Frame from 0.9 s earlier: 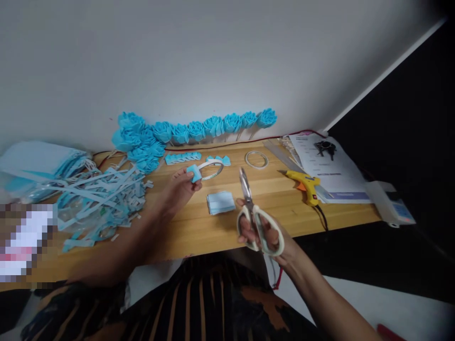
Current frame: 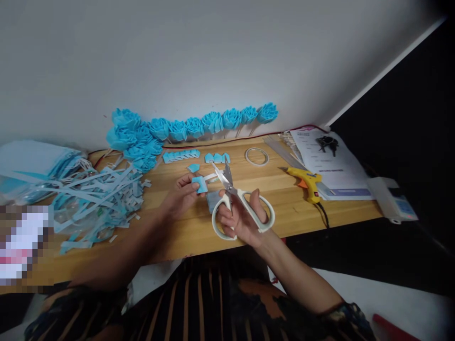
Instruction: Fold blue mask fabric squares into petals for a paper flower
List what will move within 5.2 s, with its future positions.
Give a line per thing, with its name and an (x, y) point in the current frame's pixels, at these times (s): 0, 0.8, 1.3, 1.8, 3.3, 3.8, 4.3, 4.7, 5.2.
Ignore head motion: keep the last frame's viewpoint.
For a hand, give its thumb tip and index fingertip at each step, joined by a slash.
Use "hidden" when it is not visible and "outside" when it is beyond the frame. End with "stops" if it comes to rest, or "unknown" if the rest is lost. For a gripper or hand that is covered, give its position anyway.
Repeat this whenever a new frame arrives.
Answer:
white-handled scissors: (235, 196) (226, 204) (248, 212) (255, 188) (270, 179) (243, 211) (247, 205) (245, 204) (224, 223)
folded blue fabric petal: (200, 185) (203, 188) (198, 182) (207, 197) (197, 185) (192, 181) (194, 183) (194, 183) (202, 187)
left hand: (201, 185)/(197, 187) (207, 189)/(199, 190) (200, 183)/(193, 186) (214, 203)/(208, 200) (200, 187)/(195, 188) (194, 182)/(188, 185) (195, 184)/(190, 188) (196, 184)/(191, 188) (204, 187)/(196, 190)
right hand: (256, 188)/(221, 196) (223, 208)/(208, 205) (270, 212)/(231, 217) (233, 193)/(244, 175) (264, 178)/(253, 169) (250, 206)/(219, 212) (249, 194)/(222, 201) (242, 197)/(216, 201) (216, 239)/(204, 219)

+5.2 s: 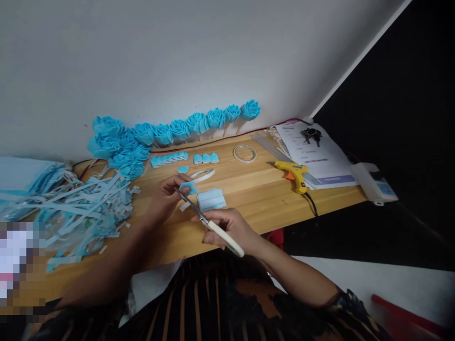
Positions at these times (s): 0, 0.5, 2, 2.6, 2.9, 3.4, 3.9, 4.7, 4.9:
white-handled scissors: (207, 222) (290, 214) (266, 206) (262, 206) stops
thin white tape roll: (202, 176) (243, 156) (231, 168) (240, 158) stops
folded blue fabric petal: (188, 189) (239, 166) (231, 177) (228, 165) (215, 177) (212, 188) (211, 198) stops
left hand: (190, 188)/(183, 192) (241, 168)/(232, 168) (228, 178)/(228, 182) (229, 166)/(224, 168) (220, 178)/(213, 180) (215, 190)/(205, 191) (215, 198)/(209, 200) stops
right hand: (202, 238)/(192, 220) (287, 212)/(268, 203) (258, 185)/(254, 185) (257, 183)/(254, 184) (258, 182)/(256, 184) (255, 179)/(253, 182) (222, 192)/(215, 194) (218, 195)/(210, 196) (218, 194)/(211, 195)

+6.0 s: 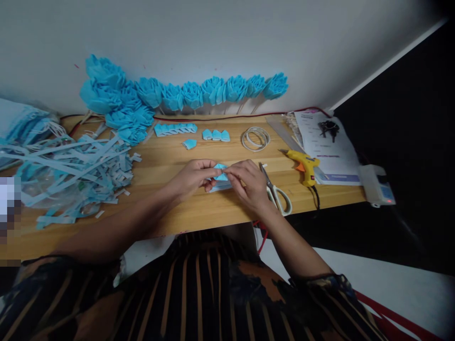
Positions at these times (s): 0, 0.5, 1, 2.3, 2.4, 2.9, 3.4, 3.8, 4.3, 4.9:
right hand: (229, 175)/(221, 172) (233, 167)/(226, 157) (225, 175)/(216, 163) (227, 172)/(224, 158) (225, 173)/(222, 159) (278, 164)/(272, 165) (268, 165)/(265, 167) (269, 163)/(267, 165) (272, 162)/(269, 164) (242, 161)/(241, 165)

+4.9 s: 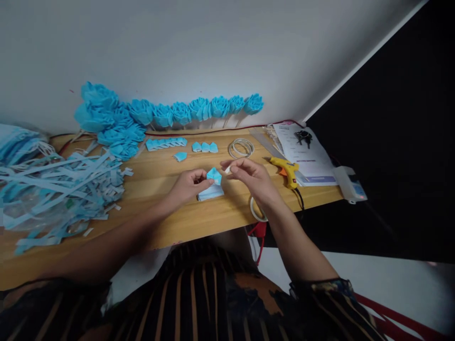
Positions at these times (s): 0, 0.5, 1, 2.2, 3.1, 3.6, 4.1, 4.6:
left hand: (216, 182)/(207, 185) (214, 180)/(208, 186) (213, 180)/(208, 188) (215, 177)/(208, 187) (215, 177)/(209, 180) (212, 180)/(207, 184) (214, 183)/(209, 185) (210, 174)/(206, 178)
right hand: (228, 168)/(228, 172) (213, 169)/(214, 173) (223, 172)/(217, 171) (218, 175)/(212, 176) (214, 178)/(211, 162) (214, 176)/(212, 163) (212, 170)/(210, 161) (214, 175)/(215, 159)

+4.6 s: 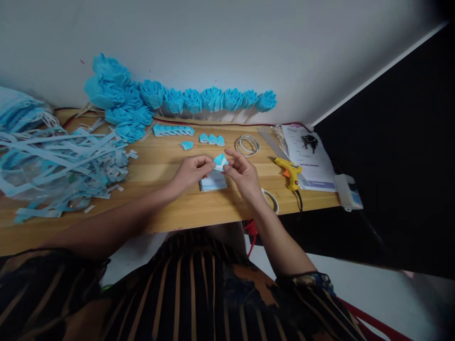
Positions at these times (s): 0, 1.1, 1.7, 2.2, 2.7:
folded blue fabric petal: (220, 162) (220, 166) (221, 169) (184, 134) (175, 141)
left hand: (217, 165)/(212, 169) (220, 174)/(209, 176) (219, 173)/(213, 175) (176, 137)/(175, 142) (172, 144)/(172, 147)
right hand: (221, 166)/(223, 151) (220, 165)/(222, 154) (222, 159)/(222, 150) (268, 171)/(264, 167) (267, 174)/(263, 172)

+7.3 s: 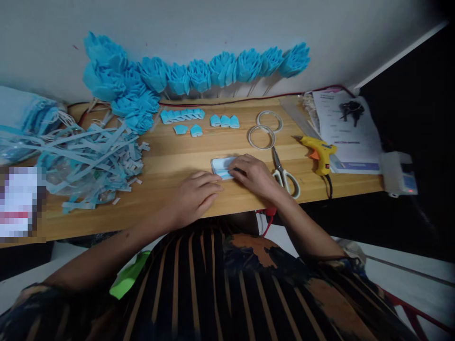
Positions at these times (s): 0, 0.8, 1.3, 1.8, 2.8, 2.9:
white-handled scissors: (282, 173) (282, 173) (282, 173) (280, 165) (281, 150) (281, 150)
pale blue mask fabric rectangle: (225, 167) (233, 146) (220, 148) (201, 142) (208, 147) (208, 146)
left hand: (216, 193)/(223, 193) (223, 155)/(234, 165) (223, 149)/(227, 145) (204, 142)/(204, 139) (213, 147)/(216, 144) (213, 146)/(216, 142)
right hand: (230, 171)/(227, 172) (245, 151)/(239, 154) (252, 154)/(242, 141) (270, 178)/(264, 170) (221, 152)/(221, 153) (220, 150)/(220, 150)

